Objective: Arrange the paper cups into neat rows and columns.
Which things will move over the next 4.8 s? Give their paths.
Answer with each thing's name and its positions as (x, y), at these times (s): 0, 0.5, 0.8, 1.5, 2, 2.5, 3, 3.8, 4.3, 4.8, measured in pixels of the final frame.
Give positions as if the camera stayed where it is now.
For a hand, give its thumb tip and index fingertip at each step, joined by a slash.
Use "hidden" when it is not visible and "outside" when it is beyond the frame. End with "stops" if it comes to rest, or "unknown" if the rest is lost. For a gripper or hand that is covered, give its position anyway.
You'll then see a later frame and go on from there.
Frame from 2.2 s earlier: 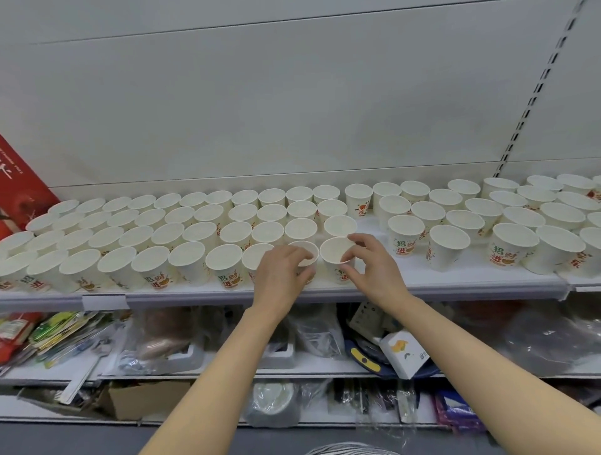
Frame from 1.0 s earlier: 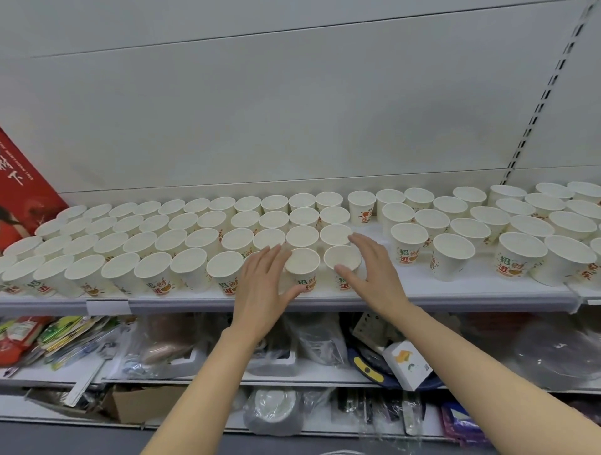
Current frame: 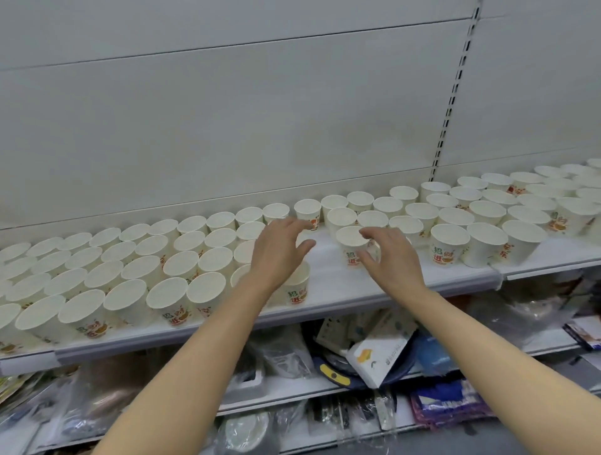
white printed paper cup: (341, 220) (341, 220) (341, 220) (341, 220) (344, 218) (320, 231) (315, 230) (315, 230) (312, 222) (312, 222)
white printed paper cup: (373, 221) (373, 221) (373, 221) (373, 221) (373, 221) (370, 223) (366, 220) (340, 218) stops
white printed paper cup: (352, 244) (352, 244) (352, 244) (352, 244) (352, 244) (352, 244) (352, 244) (352, 244) (356, 249) (333, 235)
white printed paper cup: (393, 251) (393, 251) (393, 251) (393, 251) (393, 251) (393, 251) (393, 251) (393, 251) (391, 251) (376, 252)
left hand: (313, 237)/(311, 223) (369, 236)/(363, 232) (316, 211)/(312, 203) (300, 213)/(299, 217) (338, 224)/(337, 221) (311, 226)/(313, 223) (315, 228)/(313, 227) (322, 225)/(322, 217) (357, 248)/(353, 243) (332, 234)/(328, 233)
right hand: (359, 250)/(363, 234) (383, 233)/(385, 232) (364, 205)/(358, 204) (346, 207)/(341, 210) (360, 204)/(356, 203) (380, 224)/(373, 224) (378, 217)/(372, 216) (356, 219)/(346, 214) (394, 256)/(397, 245) (382, 250)/(382, 247)

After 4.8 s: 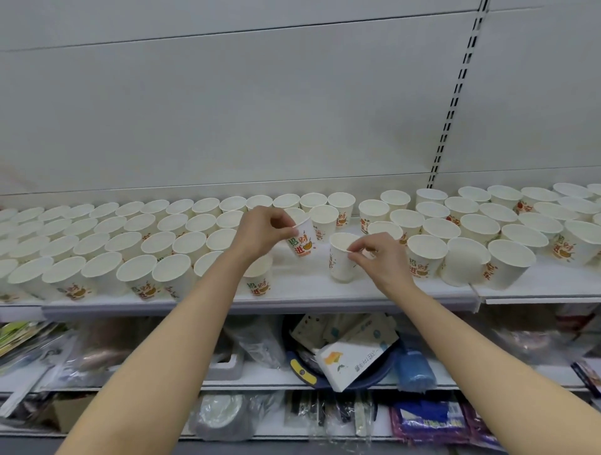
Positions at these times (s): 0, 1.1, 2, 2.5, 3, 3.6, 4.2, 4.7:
white printed paper cup: (299, 233) (292, 245) (288, 240) stops
white printed paper cup: (344, 256) (322, 244) (323, 237) stops
white printed paper cup: (384, 231) (384, 231) (384, 242) (338, 254) (295, 271) (292, 272) (289, 271) (286, 269)
white printed paper cup: (425, 255) (425, 255) (424, 256) (407, 265) (344, 270) (323, 268) stops
left hand: (297, 232)/(294, 230) (282, 242)/(288, 244) (366, 236)/(373, 233) (332, 253)/(331, 250) (294, 264)/(292, 264) (292, 268)/(289, 269) (347, 246)/(346, 239) (425, 231)/(430, 218)
right hand: (349, 254)/(349, 251) (329, 244)/(327, 244) (444, 263)/(442, 251) (415, 259)/(414, 259) (354, 264)/(352, 264) (337, 269)/(335, 269) (400, 266)/(401, 257) (467, 270)/(473, 260)

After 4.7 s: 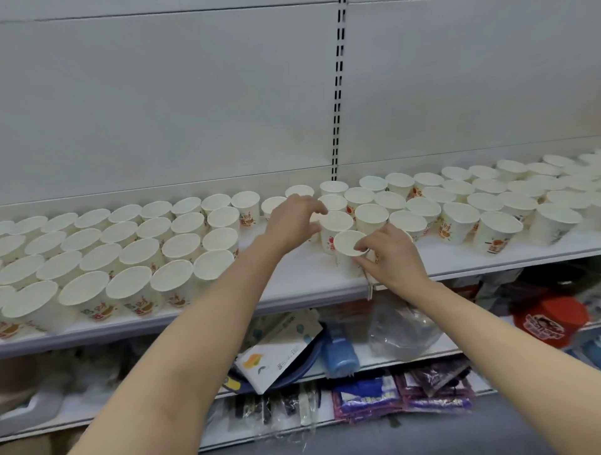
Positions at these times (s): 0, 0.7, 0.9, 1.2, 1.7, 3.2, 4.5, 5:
white printed paper cup: (350, 250) (296, 246) (274, 250) (258, 238) (267, 229) (256, 223) (256, 218) (256, 218)
white printed paper cup: (334, 229) (276, 201) (249, 193) (238, 187) (238, 186) (223, 183) (261, 249) (268, 247)
white printed paper cup: (295, 215) (295, 215) (295, 215) (295, 215) (295, 215) (295, 215) (304, 227) (297, 246)
left hand: (320, 226)/(325, 212) (267, 199)/(266, 197) (240, 190)/(240, 188) (228, 183)/(229, 181) (230, 182)/(230, 180) (215, 182)/(216, 180) (255, 249)/(257, 247) (265, 248)/(264, 243)
right hand: (357, 260)/(361, 250) (305, 248)/(304, 244) (281, 252)/(279, 249) (265, 242)/(264, 243) (275, 229)/(273, 229) (280, 226)/(261, 222) (312, 226)/(309, 224) (305, 243)/(301, 242)

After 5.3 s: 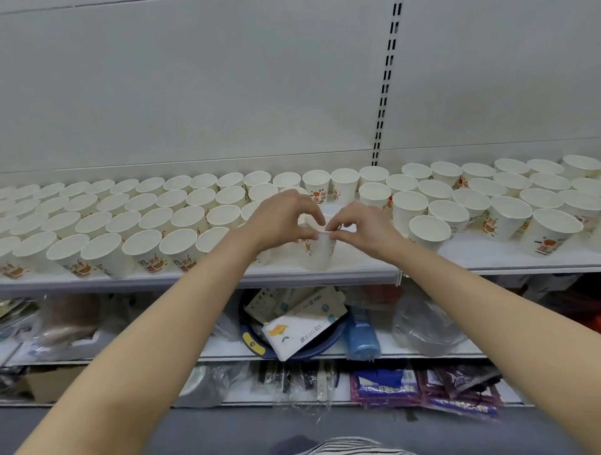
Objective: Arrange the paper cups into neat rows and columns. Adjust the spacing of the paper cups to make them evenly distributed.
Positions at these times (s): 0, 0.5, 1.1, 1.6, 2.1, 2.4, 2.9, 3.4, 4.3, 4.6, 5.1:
white printed paper cup: (319, 244) (297, 247) (292, 248) stops
white printed paper cup: (375, 195) (375, 195) (375, 195) (375, 195) (375, 195) (375, 195) (368, 205) (332, 203) (326, 197) stops
white printed paper cup: (428, 234) (428, 234) (428, 234) (428, 234) (428, 234) (428, 234) (426, 236) (377, 216) (358, 196) (352, 196) (349, 197)
left hand: (320, 234)/(322, 222) (304, 238)/(306, 233) (289, 258)/(292, 239) (285, 248)/(285, 244) (295, 217)/(296, 213) (330, 191)/(333, 189) (363, 198)/(364, 197) (324, 204)/(328, 195) (326, 201)/(322, 196) (325, 200)/(319, 198) (319, 197)/(316, 196)
right hand: (330, 233)/(327, 232) (328, 243)/(320, 231) (318, 238)/(312, 211) (314, 233)/(302, 211) (377, 220)/(372, 207) (396, 196)/(387, 188) (418, 240)/(437, 237) (381, 227)/(381, 223) (362, 208)/(362, 200) (355, 197)/(357, 198) (358, 201)/(353, 201)

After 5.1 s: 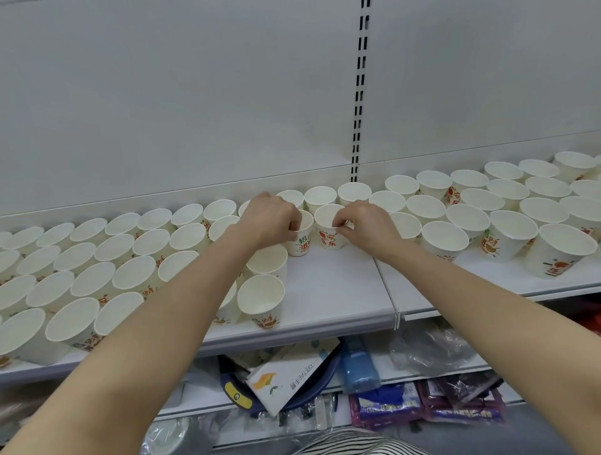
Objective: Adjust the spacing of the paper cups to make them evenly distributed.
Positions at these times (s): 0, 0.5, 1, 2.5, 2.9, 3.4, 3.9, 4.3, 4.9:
white printed paper cup: (354, 193) (354, 193) (362, 191) (308, 261) (307, 258) (307, 259) (304, 252) stops
white printed paper cup: (406, 226) (392, 234) (395, 239) (346, 256) (342, 255) (343, 255) (348, 249) stops
white printed paper cup: (444, 239) (444, 239) (444, 239) (444, 239) (444, 239) (444, 239) (444, 239) (447, 260) (396, 272)
left hand: (295, 228)/(291, 227) (343, 196)/(342, 190) (354, 186)/(356, 186) (310, 266)/(310, 253) (307, 261)/(307, 254) (313, 260)/(309, 248) (454, 261)/(450, 239) (448, 248)/(449, 247) (396, 256)/(396, 255)
right hand: (341, 228)/(335, 228) (380, 219)/(382, 215) (410, 248)/(410, 243) (354, 257)/(350, 254) (351, 257)/(348, 254) (353, 254)/(350, 244) (492, 282)/(489, 280) (514, 261)/(508, 256) (480, 222)/(473, 222)

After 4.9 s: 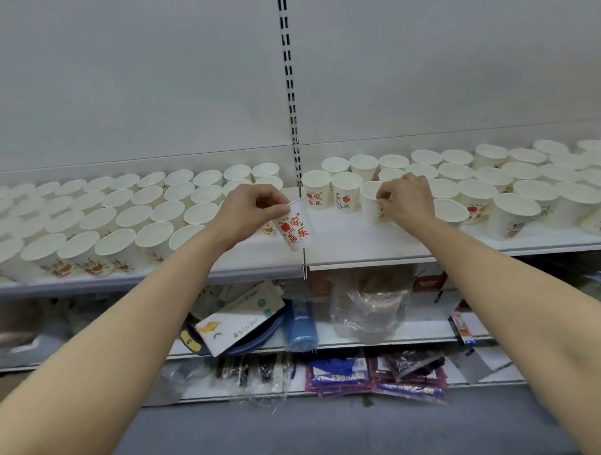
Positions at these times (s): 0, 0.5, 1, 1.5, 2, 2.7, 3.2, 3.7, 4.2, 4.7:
white printed paper cup: (293, 224) (241, 246) (233, 239) stops
white printed paper cup: (374, 201) (288, 239) (265, 236) stops
white printed paper cup: (316, 189) (316, 189) (316, 189) (316, 189) (316, 189) (316, 189) (309, 179) (298, 164) stops
white printed paper cup: (347, 190) (347, 190) (347, 190) (347, 190) (347, 190) (347, 190) (343, 188) (345, 193) (335, 184) (323, 174)
white printed paper cup: (335, 166) (335, 166) (335, 166) (335, 166) (335, 166) (335, 166) (335, 166) (335, 168) (325, 129) (298, 139)
left hand: (287, 208)/(287, 207) (240, 243)/(241, 243) (235, 234)/(232, 233) (233, 234)/(231, 233) (254, 246)/(260, 220) (293, 185)/(296, 177) (303, 179)/(303, 180) (328, 172)/(329, 161) (320, 123)/(321, 125) (293, 133)/(295, 134)
right hand: (383, 195)/(379, 196) (296, 235)/(296, 236) (272, 232)/(272, 232) (254, 237)/(256, 224) (281, 206)/(295, 200) (353, 185)/(350, 182) (340, 195)/(344, 192) (349, 200)/(348, 195) (340, 186)/(337, 183) (323, 178)/(323, 170)

